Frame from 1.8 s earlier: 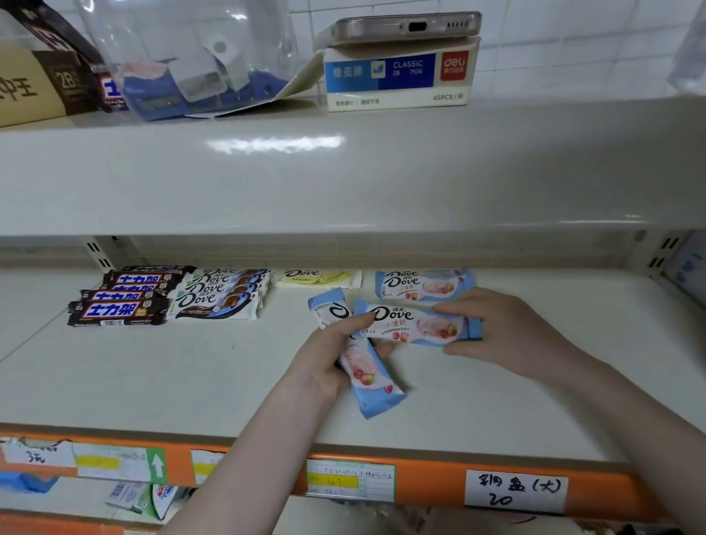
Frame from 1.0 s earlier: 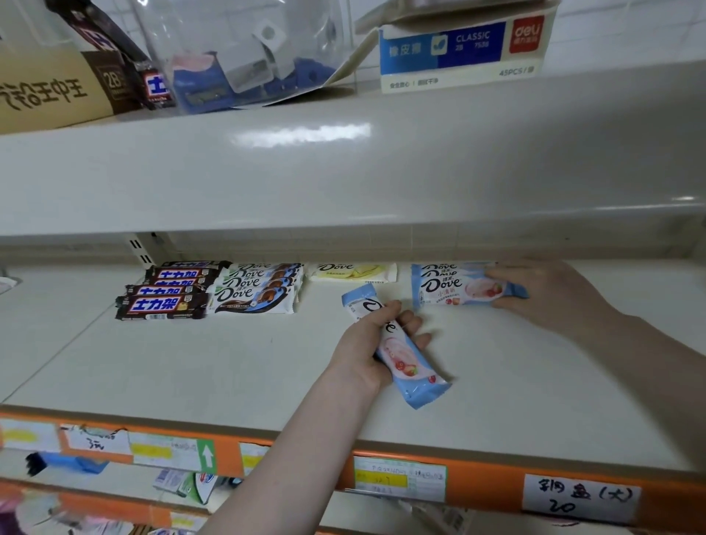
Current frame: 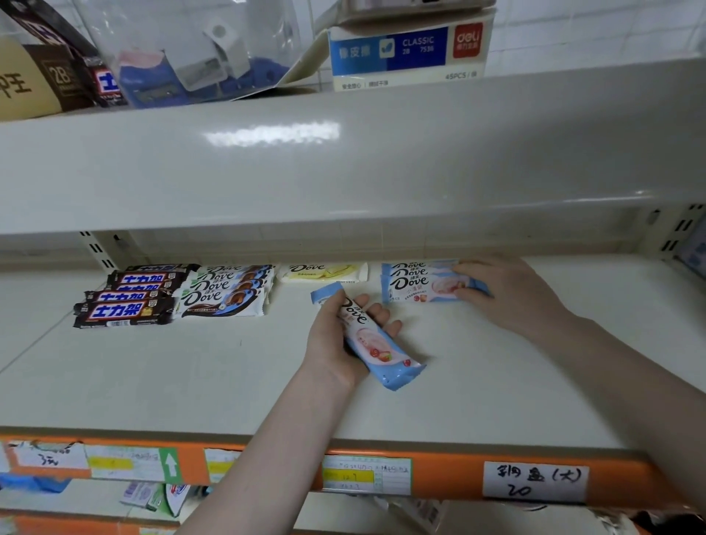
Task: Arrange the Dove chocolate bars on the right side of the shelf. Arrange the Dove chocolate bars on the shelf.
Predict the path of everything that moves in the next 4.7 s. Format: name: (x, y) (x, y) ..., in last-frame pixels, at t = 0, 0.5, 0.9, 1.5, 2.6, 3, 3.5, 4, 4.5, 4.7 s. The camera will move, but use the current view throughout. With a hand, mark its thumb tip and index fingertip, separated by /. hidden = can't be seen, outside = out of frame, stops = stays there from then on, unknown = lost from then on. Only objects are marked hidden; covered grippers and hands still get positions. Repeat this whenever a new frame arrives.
blue strawberry Dove bar: (367, 336) (396, 321) (419, 315) (443, 319) (443, 301) (439, 302) (447, 302) stops
left hand: (353, 288)/(371, 297) (367, 273)/(391, 284) (397, 280)/(412, 284) (425, 323)/(414, 302) (411, 310)/(406, 278) (396, 308)/(379, 279) (200, 396)/(173, 369) outside outside outside
right hand: (456, 287)/(453, 267) (447, 328)/(436, 312) (467, 326)/(456, 310) (483, 337)/(469, 295) (478, 312)/(467, 286) (476, 318)/(465, 293) (297, 385)/(308, 358) outside outside outside

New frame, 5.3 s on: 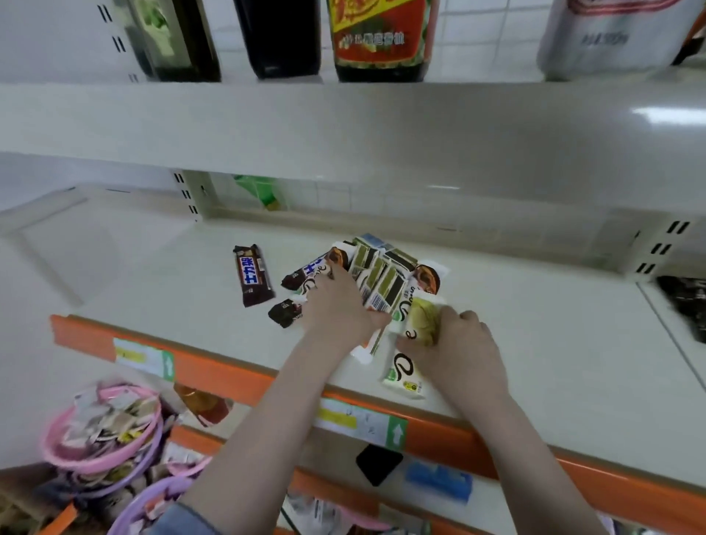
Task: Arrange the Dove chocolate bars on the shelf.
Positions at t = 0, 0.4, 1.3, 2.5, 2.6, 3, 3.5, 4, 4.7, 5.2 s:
yellow Dove bar: (415, 342) (432, 342) (505, 388) outside outside outside outside outside outside outside
white and brown Dove bar: (381, 300) (376, 306) (366, 345) outside outside outside outside outside outside outside
left hand: (389, 315)/(335, 267) (379, 324)/(360, 304) (399, 349)/(397, 338) outside outside outside outside outside outside outside
right hand: (395, 332)/(436, 318) (410, 336)/(440, 314) (497, 357)/(493, 351) outside outside outside outside outside outside outside

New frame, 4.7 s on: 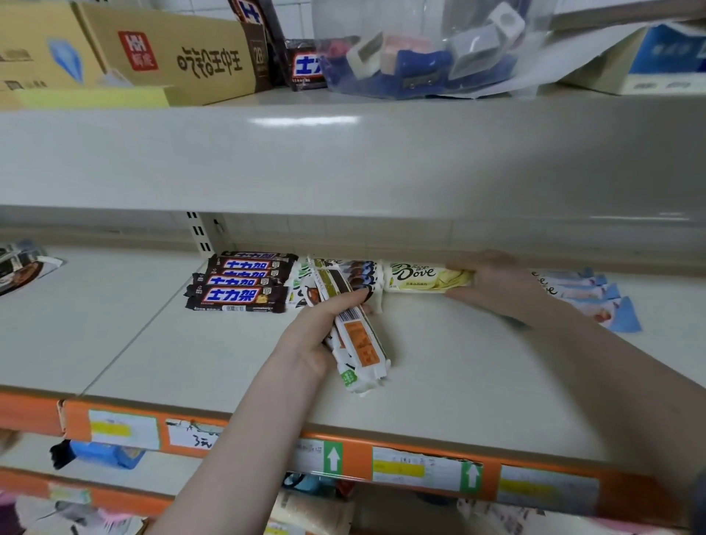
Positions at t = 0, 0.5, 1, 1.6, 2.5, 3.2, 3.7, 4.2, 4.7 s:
yellow Dove bar: (428, 277) (423, 277) (423, 279) (428, 277) (443, 280) stops
white and brown Dove bar: hidden hidden hidden hidden (429, 310) (698, 368) outside outside outside
white and brown Dove bar: (351, 328) (351, 325) (351, 325) (345, 329) (394, 321) (623, 356) (638, 358) (612, 331) (633, 334)
white and brown Dove bar: hidden hidden hidden hidden (394, 336) (625, 382) (640, 389) (616, 360) (637, 363)
left hand: (370, 296)/(370, 303) (372, 298)/(366, 307) (370, 300)/(366, 308) (366, 303)/(361, 309) (426, 298)/(436, 295) (685, 350)/(651, 334) (692, 357)/(672, 345) (658, 324)/(642, 314) (683, 328)/(669, 318)
right hand: (447, 290)/(446, 274) (428, 282)/(427, 266) (425, 282)/(422, 262) (432, 283)/(431, 263) (468, 320)/(455, 302) (677, 317)/(657, 295) outside outside outside/(687, 315)

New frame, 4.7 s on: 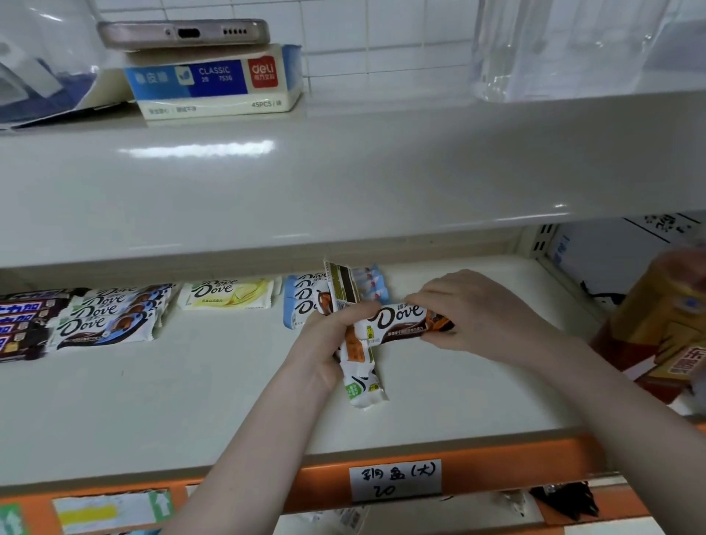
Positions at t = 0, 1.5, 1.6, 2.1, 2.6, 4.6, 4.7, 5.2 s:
white and brown Dove bar: (404, 321) (427, 272) stops
white and brown Dove bar: (350, 325) (340, 332) (341, 331) (373, 329) (389, 319) (430, 278) (431, 278) (425, 277)
white and brown Dove bar: (352, 352) (340, 352) (338, 355) (340, 355) (334, 362) (337, 357) stops
left hand: (385, 314)/(381, 306) (342, 288)/(361, 298) (336, 286)/(362, 299) (385, 327)/(386, 322) (380, 334)/(383, 317) (371, 321)/(374, 311) (371, 321)/(370, 309) (360, 305)/(367, 309)
right hand: (420, 328)/(406, 299) (449, 270)/(435, 267) (446, 265)/(433, 262) (411, 287)/(397, 282) (419, 286)/(411, 277) (451, 281)/(454, 272) (450, 281)/(450, 271) (434, 278)/(439, 272)

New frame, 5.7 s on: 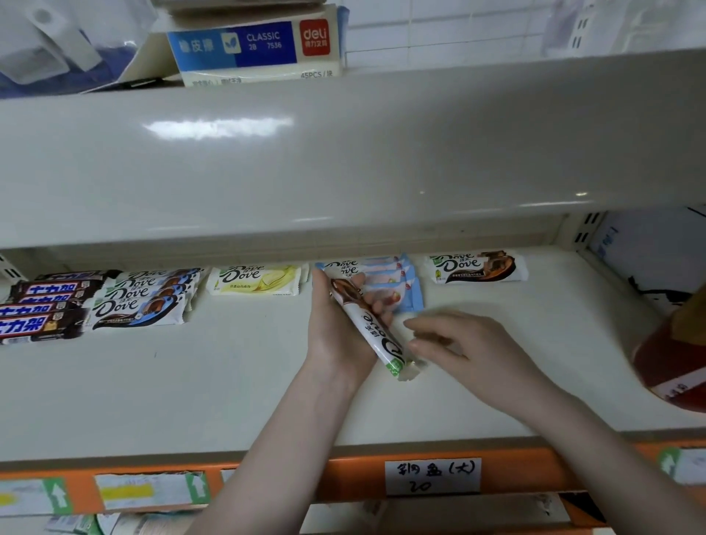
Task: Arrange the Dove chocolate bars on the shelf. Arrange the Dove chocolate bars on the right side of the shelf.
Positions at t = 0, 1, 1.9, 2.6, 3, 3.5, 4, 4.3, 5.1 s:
white and brown Dove bar: (370, 325) (410, 360) (449, 335) (476, 282) (477, 276) (487, 274) (460, 293) hidden hidden
left hand: (322, 265)/(371, 276) (435, 339)/(438, 336) (424, 326)/(432, 319) (414, 328)/(408, 294) (409, 329)/(401, 295) (401, 340)/(381, 297) (232, 412)/(208, 362) outside outside
right hand: (405, 343)/(398, 320) (417, 295)/(414, 283) (460, 348)/(444, 314) (487, 289)/(483, 269) (496, 283)/(496, 272) (472, 294)/(471, 282) (274, 413)/(288, 380) outside/(38, 434) outside

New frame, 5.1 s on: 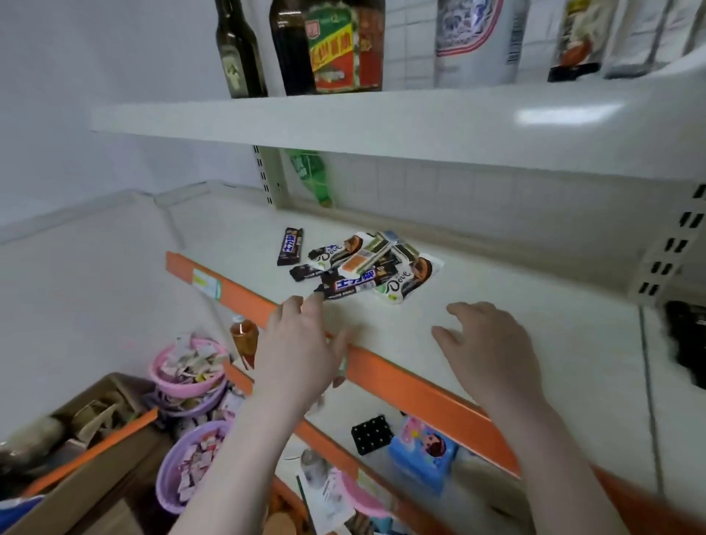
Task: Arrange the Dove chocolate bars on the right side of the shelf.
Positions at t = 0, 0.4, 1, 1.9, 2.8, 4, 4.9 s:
white and brown Dove bar: (408, 279) (408, 279) (408, 279) (397, 280) (388, 278) outside hidden
Snickers and Dove bar bunch: (290, 246) (290, 246) (314, 237) (330, 254) (303, 258) (366, 474) hidden
left hand: (350, 319)/(319, 286) (306, 256)/(281, 244) (328, 243)/(308, 239) (351, 248)/(350, 249) (319, 239)/(320, 241) (418, 451)/(403, 452) unknown
right hand: (436, 318)/(446, 305) (371, 267)/(391, 260) (377, 264)/(389, 259) (386, 275)/(420, 267) (383, 266)/(393, 262) outside/(538, 530) unknown

